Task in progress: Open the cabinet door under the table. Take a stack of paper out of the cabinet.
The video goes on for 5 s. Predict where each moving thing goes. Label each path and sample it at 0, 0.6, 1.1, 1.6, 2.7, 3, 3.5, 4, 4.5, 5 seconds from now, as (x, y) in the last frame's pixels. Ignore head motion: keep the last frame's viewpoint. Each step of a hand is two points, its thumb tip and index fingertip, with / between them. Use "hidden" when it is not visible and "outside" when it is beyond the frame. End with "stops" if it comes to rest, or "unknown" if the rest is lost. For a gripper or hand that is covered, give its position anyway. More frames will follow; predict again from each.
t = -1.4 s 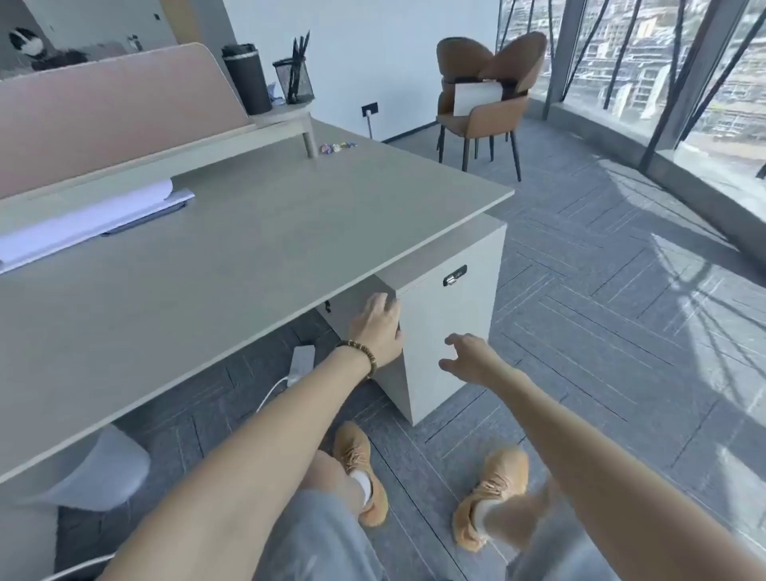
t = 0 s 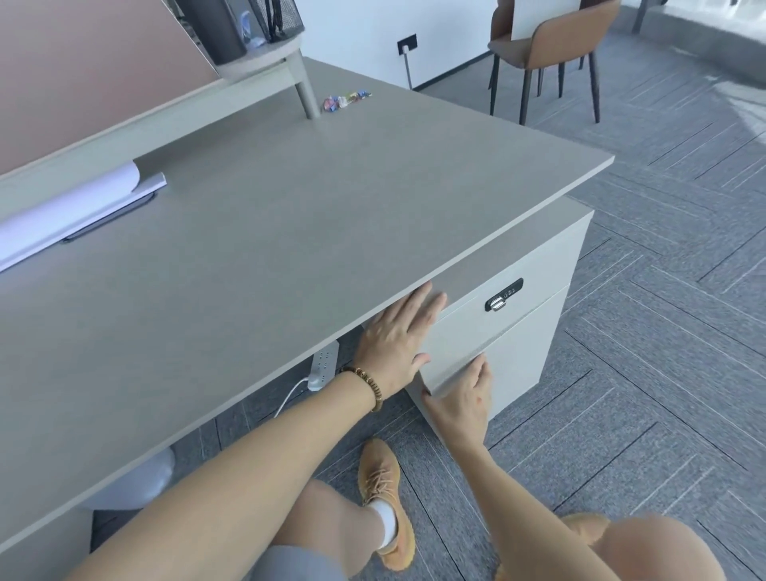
gray cabinet door: (509, 359) (555, 400) (616, 392) (637, 374) (660, 367) stops
stack of white paper: hidden (476, 398) (476, 398) (476, 398) (464, 372) (457, 367) (476, 377) (484, 390) (490, 401) (527, 428)
left hand: (425, 360)/(435, 293) (434, 374)/(431, 299) (456, 375)/(432, 306) (462, 370)/(435, 310) (478, 410)/(448, 410) (479, 407)/(440, 408) (495, 422)/(454, 419) (482, 427)/(476, 439) (488, 434)/(479, 431) (514, 469)/(499, 463)
right hand: (420, 391)/(482, 355) (558, 479)/(560, 404) (673, 435)/(730, 409) (627, 389)/(691, 356) (494, 389)/(504, 381) (491, 383)/(504, 370) (523, 400)/(526, 396) (533, 420)/(532, 414) (521, 425)/(527, 417) (569, 468)/(573, 456)

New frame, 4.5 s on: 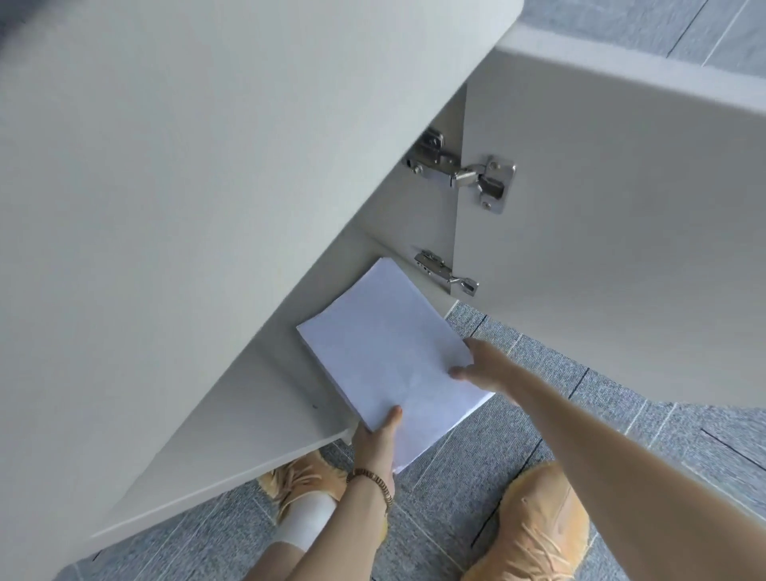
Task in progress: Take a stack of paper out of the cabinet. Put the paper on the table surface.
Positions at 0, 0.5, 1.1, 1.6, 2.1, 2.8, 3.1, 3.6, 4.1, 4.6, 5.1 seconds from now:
stack of white paper: (394, 357) (459, 516) hidden hidden hidden hidden hidden hidden hidden hidden hidden
left hand: (402, 412)/(387, 408) outside/(415, 545) unknown
right hand: (450, 375)/(456, 353) outside/(575, 523) unknown

